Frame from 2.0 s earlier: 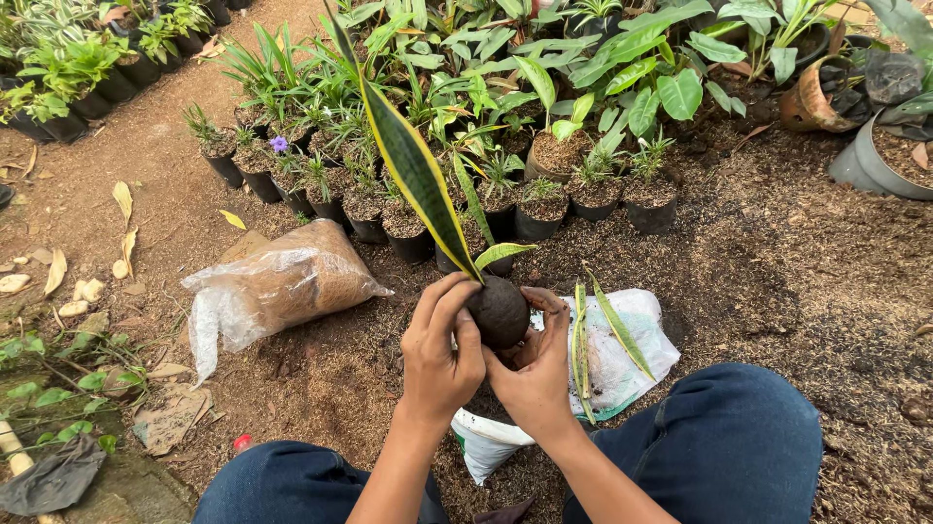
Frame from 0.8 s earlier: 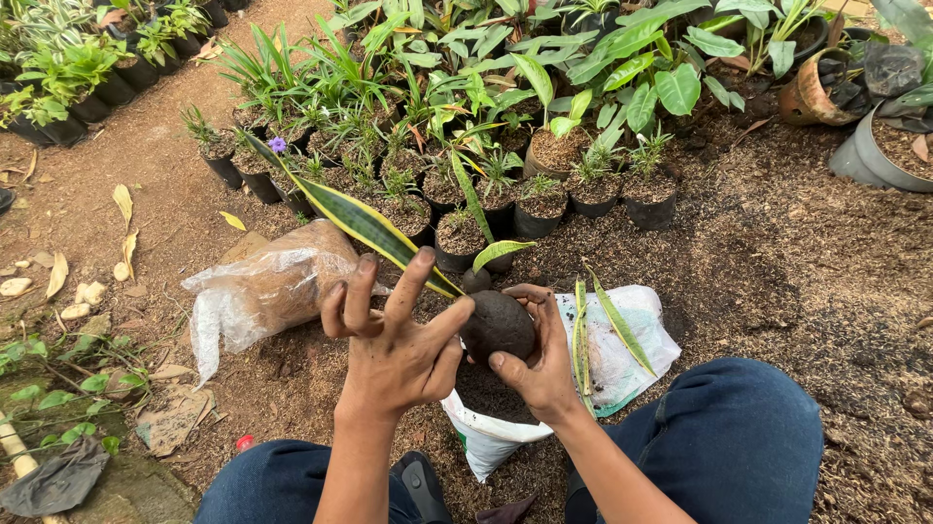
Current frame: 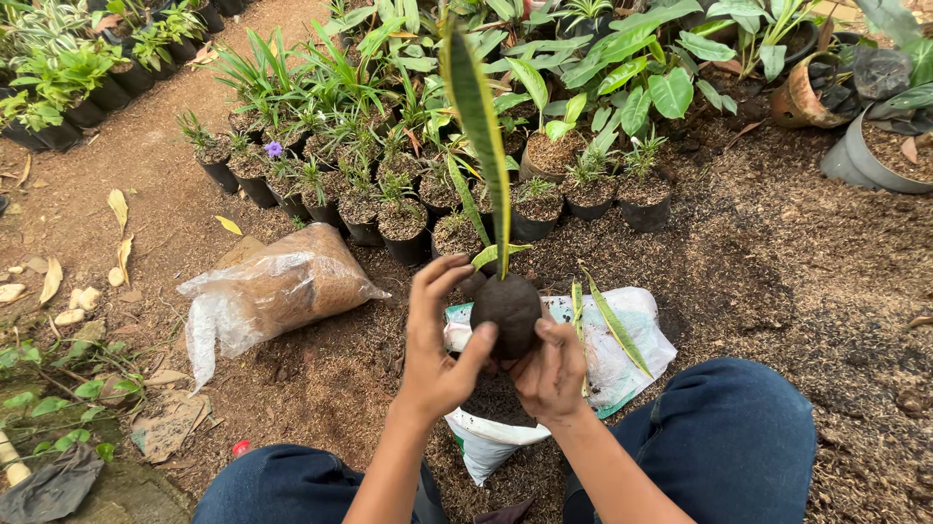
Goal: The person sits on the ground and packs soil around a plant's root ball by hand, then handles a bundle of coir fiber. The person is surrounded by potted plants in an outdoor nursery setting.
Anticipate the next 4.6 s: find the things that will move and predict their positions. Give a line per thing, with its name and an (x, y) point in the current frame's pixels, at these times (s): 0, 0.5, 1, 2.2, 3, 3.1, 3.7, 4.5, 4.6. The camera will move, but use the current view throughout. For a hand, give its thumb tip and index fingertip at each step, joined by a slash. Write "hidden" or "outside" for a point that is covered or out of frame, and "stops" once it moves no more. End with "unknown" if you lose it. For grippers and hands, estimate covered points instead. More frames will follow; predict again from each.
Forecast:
snake plant with soil root ball: (506, 313) (506, 326) (496, 311) (485, 308) (480, 309) (478, 310) (461, 332) stops
left hand: (493, 326)/(468, 268) (512, 341)/(487, 286) (495, 344)/(476, 268) (483, 337)/(460, 271) (467, 336)/(456, 271) (464, 337)/(457, 269) (432, 322)/(477, 276) (449, 316)/(456, 293) (459, 317)/(461, 292)
right hand: (544, 320)/(510, 295) (561, 319)/(501, 317) (556, 305)/(490, 311) (515, 334)/(497, 292) (494, 344)/(492, 286) (500, 338)/(490, 287) (469, 351)/(480, 297) (471, 344)/(478, 310) (469, 346)/(480, 310)

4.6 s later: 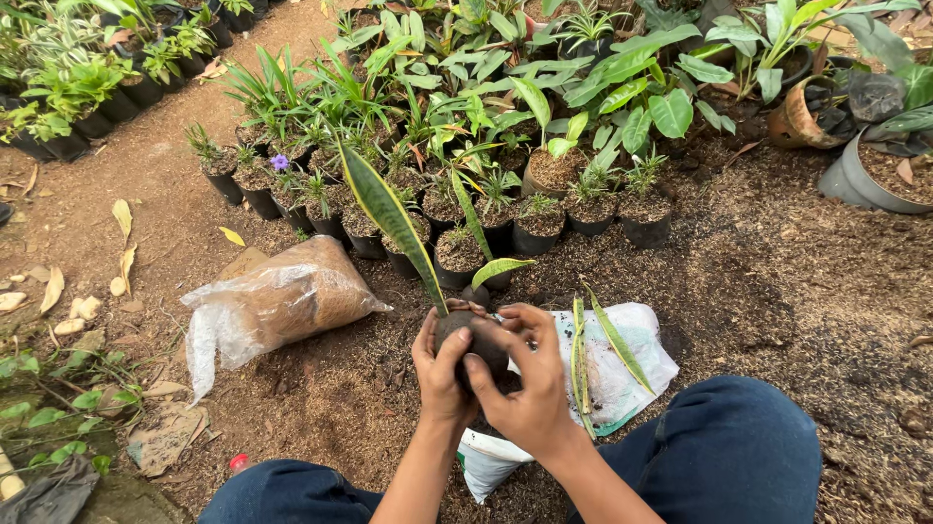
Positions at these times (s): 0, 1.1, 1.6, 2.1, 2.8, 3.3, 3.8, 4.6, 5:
snake plant with soil root ball: (468, 345) (474, 348) (475, 349) (473, 349) (472, 351) (475, 354) (481, 353) (493, 358) (488, 359)
left hand: (462, 332)/(464, 307) (466, 324)/(467, 310) (468, 326)/(471, 311) (464, 326)/(469, 310) (457, 330)/(461, 309) (464, 337)/(464, 313) (485, 339)/(480, 318) (473, 337)/(492, 318) (485, 341)/(489, 319)
right hand: (472, 361)/(483, 326) (489, 355)/(485, 304) (483, 362)/(486, 303) (486, 364)/(487, 302) (498, 359)/(483, 300) (504, 347)/(504, 288) (510, 340)/(495, 295) (507, 345)/(491, 304) (507, 341)/(484, 305)

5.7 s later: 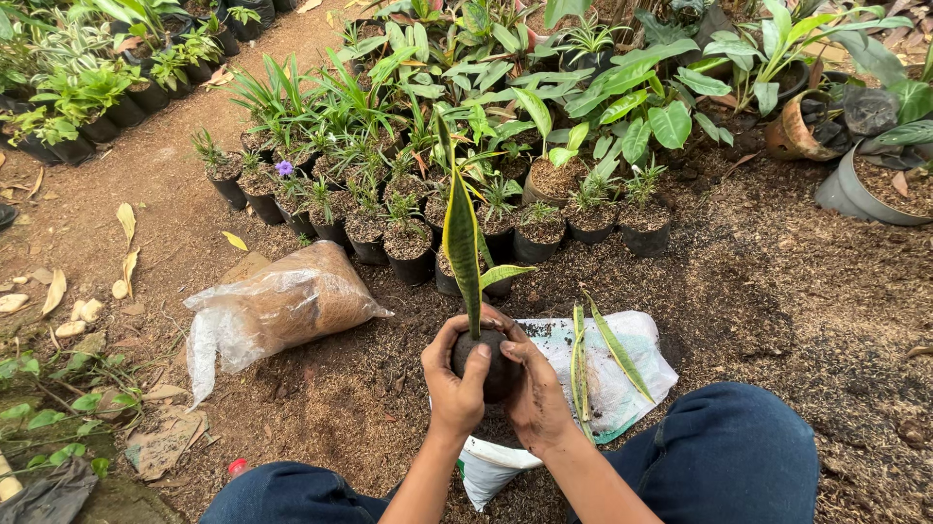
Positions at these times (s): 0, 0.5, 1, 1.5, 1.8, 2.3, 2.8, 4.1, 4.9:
snake plant with soil root ball: (485, 361) (496, 362) (504, 367) (505, 363) (503, 364) (503, 366) (502, 365) (492, 361) (496, 359)
left hand: (485, 348)/(486, 324) (500, 358)/(496, 328) (505, 354)/(503, 332) (506, 350)/(499, 322) (505, 347)/(502, 333) (509, 351)/(504, 333) (496, 340)/(500, 328) (513, 346)/(500, 332) (517, 347)/(504, 310)
right hand: (509, 342)/(483, 312) (521, 328)/(485, 318) (527, 335)/(494, 323) (529, 335)/(503, 333) (525, 331)/(500, 331) (531, 333)/(507, 330) (525, 331)/(499, 331) (542, 325)/(497, 314) (536, 320)/(498, 309)

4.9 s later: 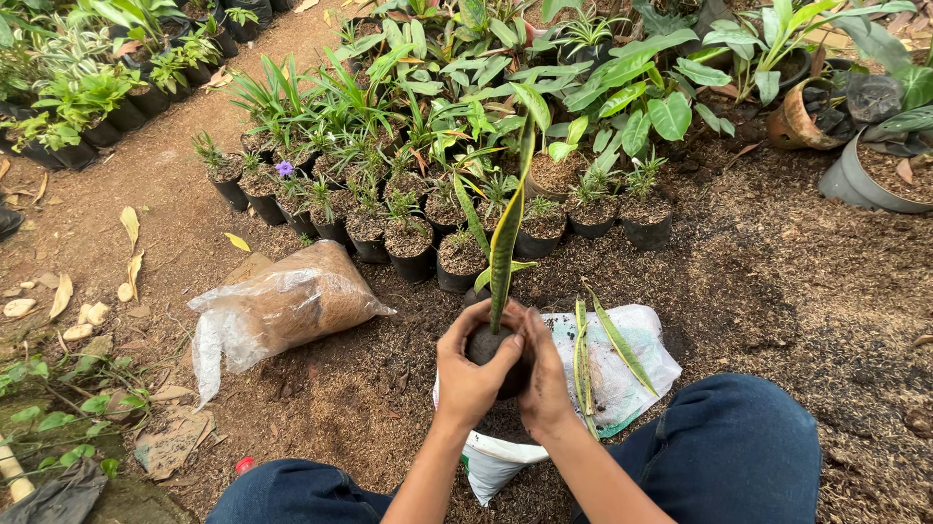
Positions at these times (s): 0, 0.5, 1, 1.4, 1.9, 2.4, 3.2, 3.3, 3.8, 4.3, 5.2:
snake plant with soil root ball: (497, 354) (508, 357) (517, 363) (501, 361) (504, 367) (520, 363) (506, 370) (505, 371) (506, 365) (505, 347) (538, 359)
left hand: (518, 341)/(504, 304) (466, 324)/(459, 286) (533, 345)/(532, 322) (509, 336)/(509, 320) (511, 342)/(513, 328) (500, 341)/(514, 316) (510, 354)/(507, 330) (511, 352)/(509, 328) (514, 354)/(492, 317) (523, 338)/(512, 319) (569, 358)/(546, 319)
right hand: (537, 314)/(499, 304) (492, 347)/(493, 336) (559, 317)/(540, 285) (550, 333)/(546, 283) (533, 346)/(542, 286) (589, 324)/(545, 277) (549, 332)/(529, 292) (548, 334)/(531, 292) (562, 307)/(498, 298) (540, 332)/(529, 286) (602, 329)/(549, 301)

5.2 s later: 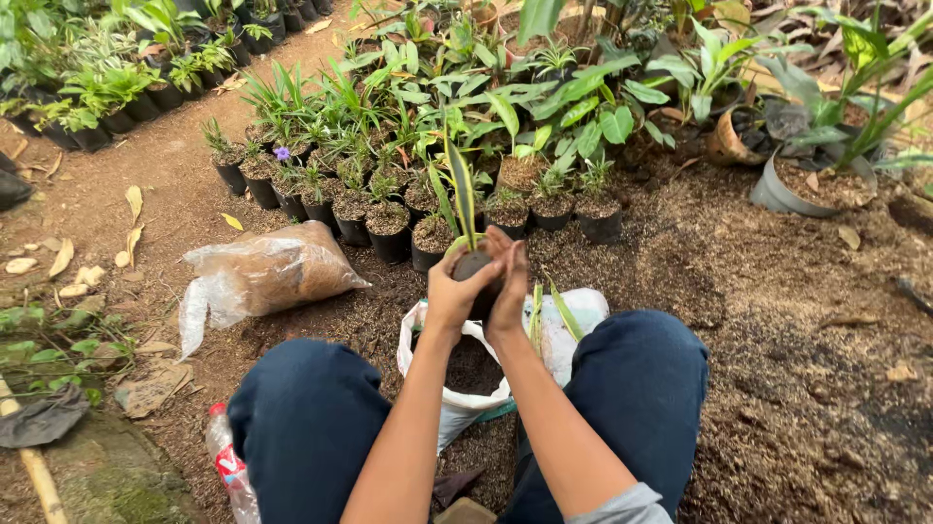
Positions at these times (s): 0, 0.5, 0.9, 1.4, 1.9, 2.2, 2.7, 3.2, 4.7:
snake plant with soil root ball: (475, 274) (452, 298) (445, 295) (454, 285) (460, 259) (439, 256) (436, 250) (455, 237) (453, 240)
left hand: (497, 268)/(486, 246) (433, 272)/(451, 262) (401, 262)/(429, 243) (414, 265)/(434, 247) (435, 237)/(452, 229) (444, 233)/(428, 215) (450, 235)/(447, 228) (410, 212)/(425, 196) (462, 271)/(450, 212)
right hand: (524, 248)/(490, 233) (476, 267)/(454, 261) (424, 281)/(453, 280) (434, 270)/(441, 268) (448, 251)/(452, 240) (447, 247)/(444, 235) (468, 224)/(456, 212) (447, 222)/(450, 207) (452, 229)/(450, 210)

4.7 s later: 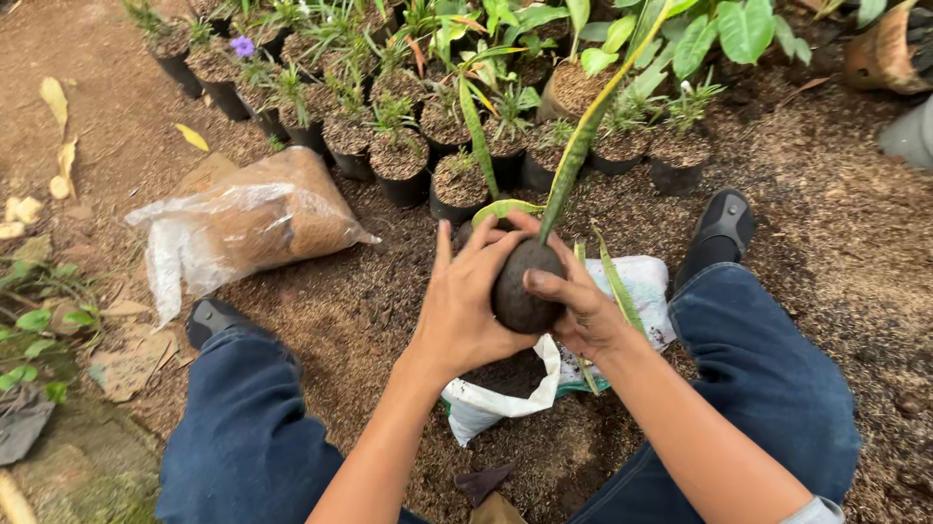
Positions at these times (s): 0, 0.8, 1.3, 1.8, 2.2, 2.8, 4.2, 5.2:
left hand: (539, 332)/(524, 239) (528, 328)/(519, 239) (530, 323)/(528, 244) (515, 318)/(530, 248) (515, 320)/(531, 245) (534, 336)/(520, 231) (516, 350)/(538, 256) (514, 335)/(531, 255)
right hand: (534, 283)/(515, 220) (507, 314)/(509, 252) (512, 309)/(511, 255) (541, 278)/(519, 243) (542, 277)/(517, 246) (524, 322)/(510, 249) (507, 325)/(504, 269) (498, 333)/(503, 267)

